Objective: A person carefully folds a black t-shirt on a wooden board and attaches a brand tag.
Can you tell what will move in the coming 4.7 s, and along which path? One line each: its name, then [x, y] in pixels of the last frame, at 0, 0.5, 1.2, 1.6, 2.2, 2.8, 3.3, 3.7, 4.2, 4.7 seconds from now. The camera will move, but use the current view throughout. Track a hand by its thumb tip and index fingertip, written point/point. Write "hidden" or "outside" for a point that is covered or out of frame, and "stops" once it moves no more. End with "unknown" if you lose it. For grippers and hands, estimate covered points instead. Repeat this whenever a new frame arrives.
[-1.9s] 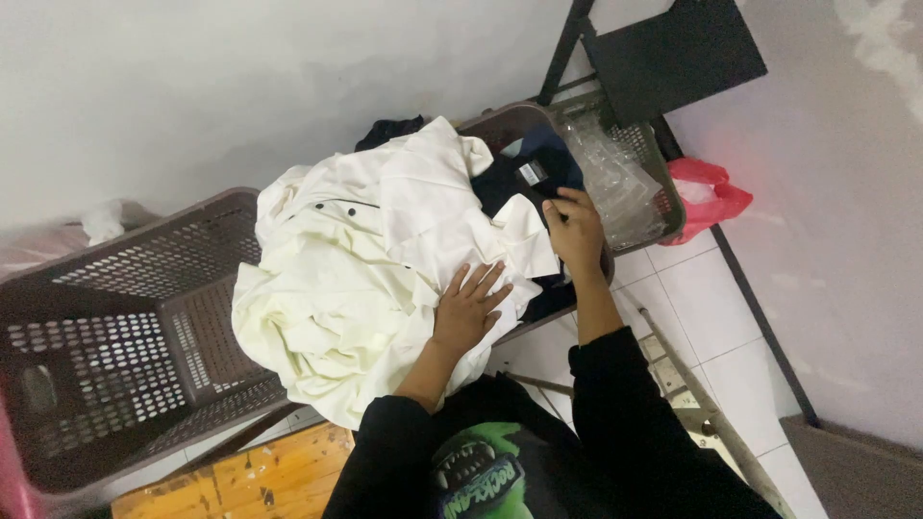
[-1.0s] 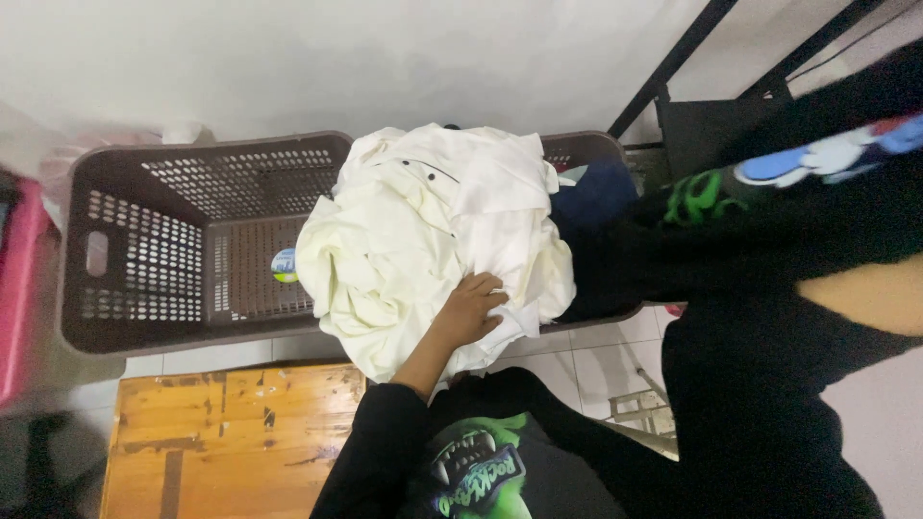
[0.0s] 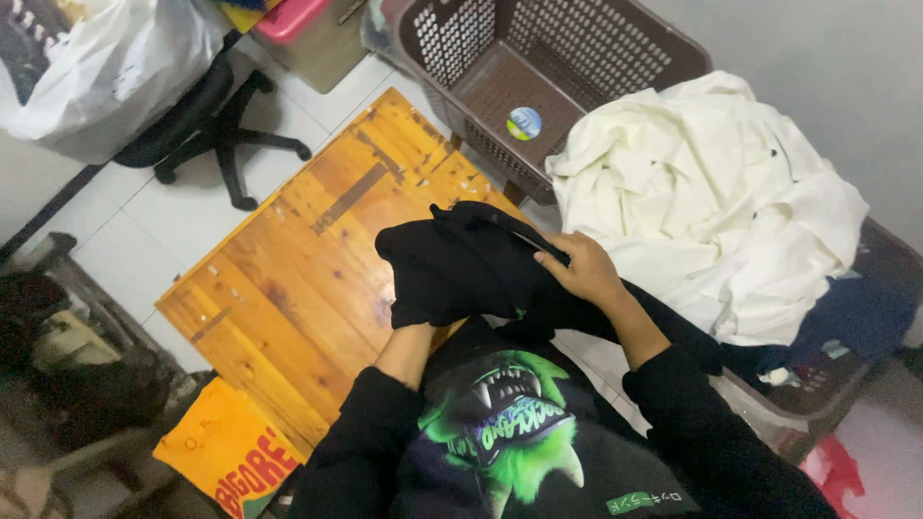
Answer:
black t-shirt with green lettering and heart print: [483, 271] [411, 286] [342, 361] [329, 293] [308, 317] [304, 309] [335, 300] [320, 299] [310, 291] [320, 263]
left hand: [447, 228]/[470, 202] [326, 326]/[341, 295] [257, 426]/[266, 369] [279, 480]/[286, 425] [300, 516]/[315, 501] [351, 452]/[368, 450] [316, 485]/outside [307, 431]/[282, 426] [326, 441]/[298, 439] [256, 320]/[232, 310]
right hand: [539, 253]/[546, 233] [470, 166]/[489, 178] [438, 235]/[426, 216] [244, 97]/[230, 91] [426, 319]/[403, 288] [355, 217]/[327, 188] [458, 301]/[440, 247] [438, 251]/[425, 223] [441, 242]/[437, 208] [342, 162]/[338, 134]

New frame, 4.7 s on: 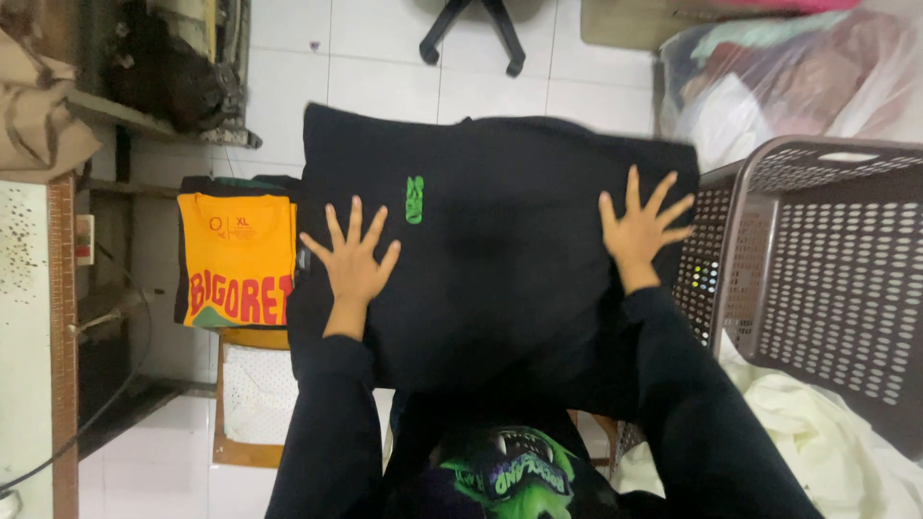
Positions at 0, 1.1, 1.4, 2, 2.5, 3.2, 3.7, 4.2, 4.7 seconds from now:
black t-shirt with green lettering and heart print: [490, 259] [491, 285] [486, 278] [476, 304] [457, 361] [477, 325] [468, 342] [470, 339] [482, 286]
left hand: [395, 244]/[385, 211] [375, 355]/[325, 337] [331, 359]/[302, 363] [298, 421]/[307, 419] [232, 490]/[240, 458] [278, 417]/[284, 419] [278, 455]/[287, 458] [185, 271]/[125, 247] [331, 378]/[291, 345]
right hand: [604, 199]/[631, 173] [616, 368]/[653, 351] [655, 382]/[655, 386] [648, 401]/[665, 401] [700, 498]/[697, 480] [668, 445]/[685, 426] [649, 462]/[655, 478] [766, 314]/[781, 282] [621, 392]/[654, 388]

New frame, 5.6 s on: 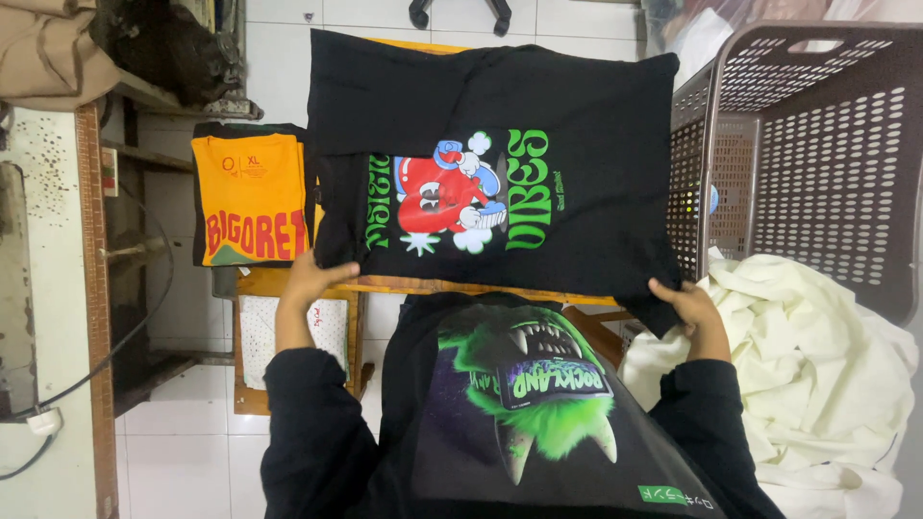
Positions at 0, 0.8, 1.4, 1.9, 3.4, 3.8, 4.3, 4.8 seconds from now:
black t-shirt with green lettering and heart print: [493, 173] [521, 29] [496, 154] [480, 185] [489, 188] [490, 181] [490, 180] [491, 193]
left hand: [355, 271]/[336, 250] [278, 44]/[271, 29] [336, 236]/[319, 215] [293, 269]/[279, 279] [300, 305]/[294, 301] [299, 310]/[306, 320] [309, 330]/[304, 326] [299, 337]/[300, 344]
right hand: [651, 278]/[673, 283] [828, 89]/[799, 71] [664, 236]/[670, 239] [665, 297]/[675, 296] [671, 317]/[671, 317] [682, 314]/[698, 300] [668, 345]/[680, 308] [673, 344]/[673, 332]

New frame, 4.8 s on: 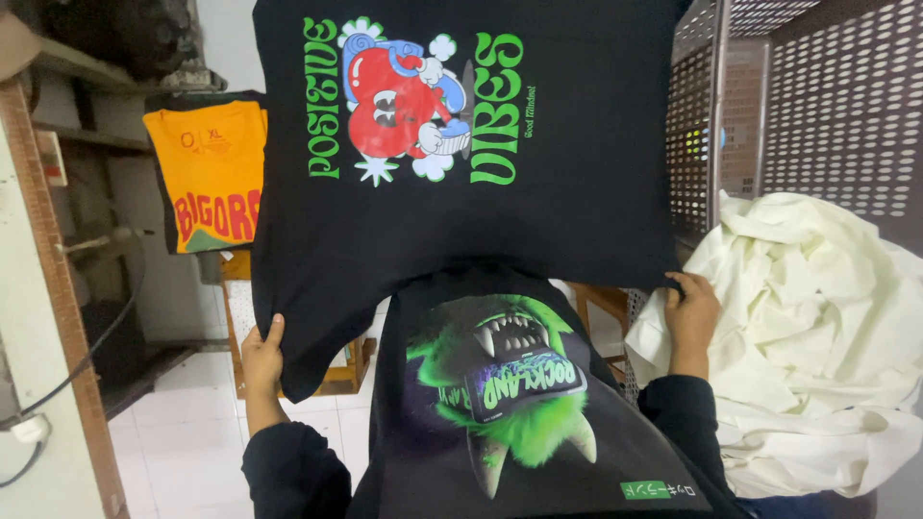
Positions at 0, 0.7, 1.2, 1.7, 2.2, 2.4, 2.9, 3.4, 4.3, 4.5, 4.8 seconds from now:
black t-shirt with green lettering and heart print: [464, 144] [463, 150] [463, 150] [468, 149] [458, 114] [463, 102] [456, 96] [455, 96] [445, 134] [444, 138] [454, 132]
left hand: [276, 318]/[279, 325] [275, 342]/[290, 343] [270, 346]/[282, 345] [229, 287]/[236, 276] [195, 170]/[203, 165] [209, 134]/[219, 130] [204, 130]/[203, 113] [258, 181]/[243, 198] [248, 266]/[226, 268] [241, 265]/[225, 264] [243, 278]/[235, 275]
right hand: [670, 290]/[669, 277] [680, 287]/[676, 278] [684, 295]/[679, 280] [718, 245]/[709, 231] [711, 175]/[709, 163] [704, 154]/[706, 140] [689, 117]/[701, 113] [621, 170]/[647, 146] [595, 198]/[609, 174] [449, 212]/[438, 183] [367, 219]/[362, 206]

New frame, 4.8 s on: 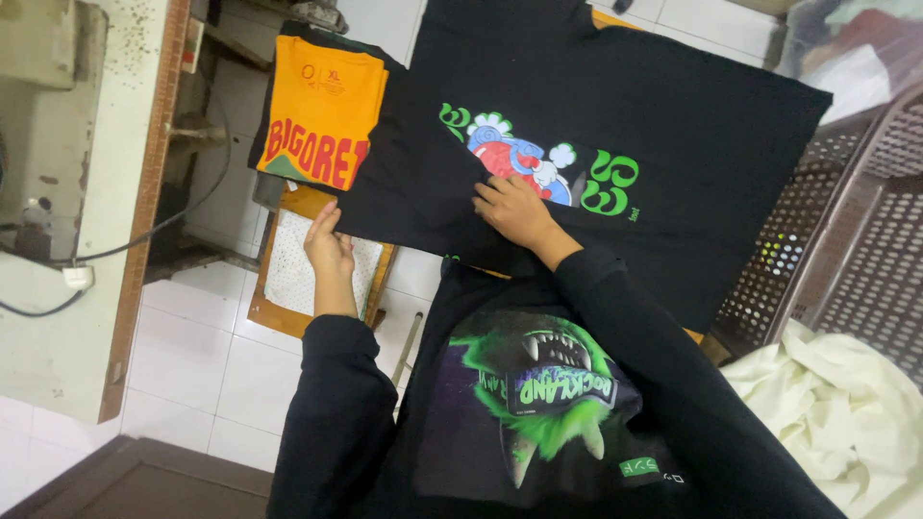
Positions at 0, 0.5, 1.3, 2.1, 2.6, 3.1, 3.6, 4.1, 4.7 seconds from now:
black t-shirt with green lettering and heart print: [584, 166] [571, 159] [556, 142] [537, 150] [546, 177] [555, 183] [564, 179] [586, 175] [579, 169]
left hand: [337, 211]/[330, 206] [340, 226]/[341, 206] [354, 221]/[343, 204] [352, 219]/[341, 211] [338, 225]/[338, 219] [341, 217]/[323, 221] [325, 211]/[299, 203] [465, 243]/[459, 205] [481, 239]/[492, 208]
right hand: [474, 209]/[476, 196] [558, 132]/[555, 134] [471, 97]/[469, 97] [455, 210]/[441, 174] [580, 275]/[589, 255] [582, 285]/[593, 277] [665, 318]/[678, 298] [609, 243]/[617, 236] [541, 265]/[547, 237]

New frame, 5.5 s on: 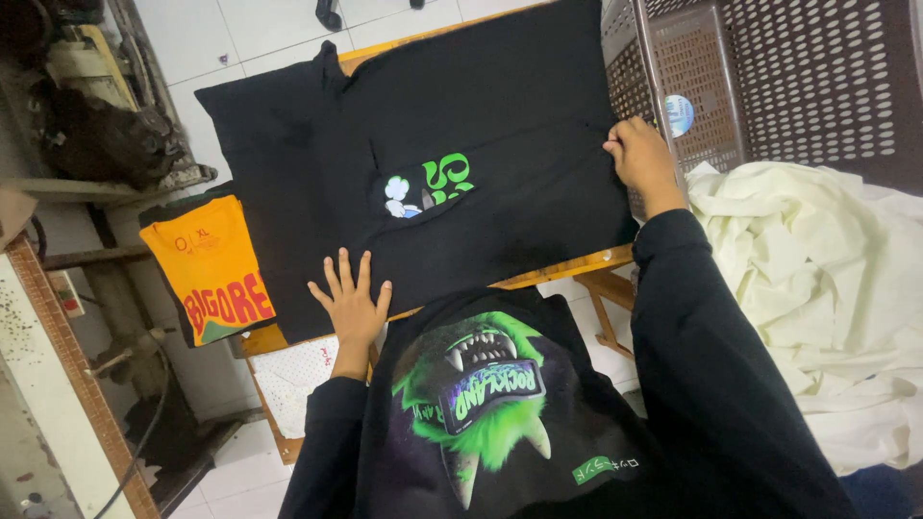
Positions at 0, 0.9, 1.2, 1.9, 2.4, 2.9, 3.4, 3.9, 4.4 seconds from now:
black t-shirt with green lettering and heart print: [430, 170] [427, 175] [433, 173] [434, 179] [414, 188] [415, 191] [400, 199] [425, 187] [399, 193]
left hand: [388, 284]/[368, 254] [397, 215]/[383, 188] [425, 243]/[415, 211] [307, 308]/[277, 304] [259, 347]/[245, 356] [248, 366]/[232, 360] [257, 308]/[238, 300] [299, 197]/[269, 159] [298, 189]/[272, 162]
right hand: [604, 149]/[615, 147] [573, 198]/[596, 164] [567, 205]/[582, 171] [635, 188]/[629, 198] [650, 187]/[655, 203] [648, 188]/[654, 208] [423, 192]/[428, 171] [349, 177]/[347, 168] [349, 218]/[332, 207]

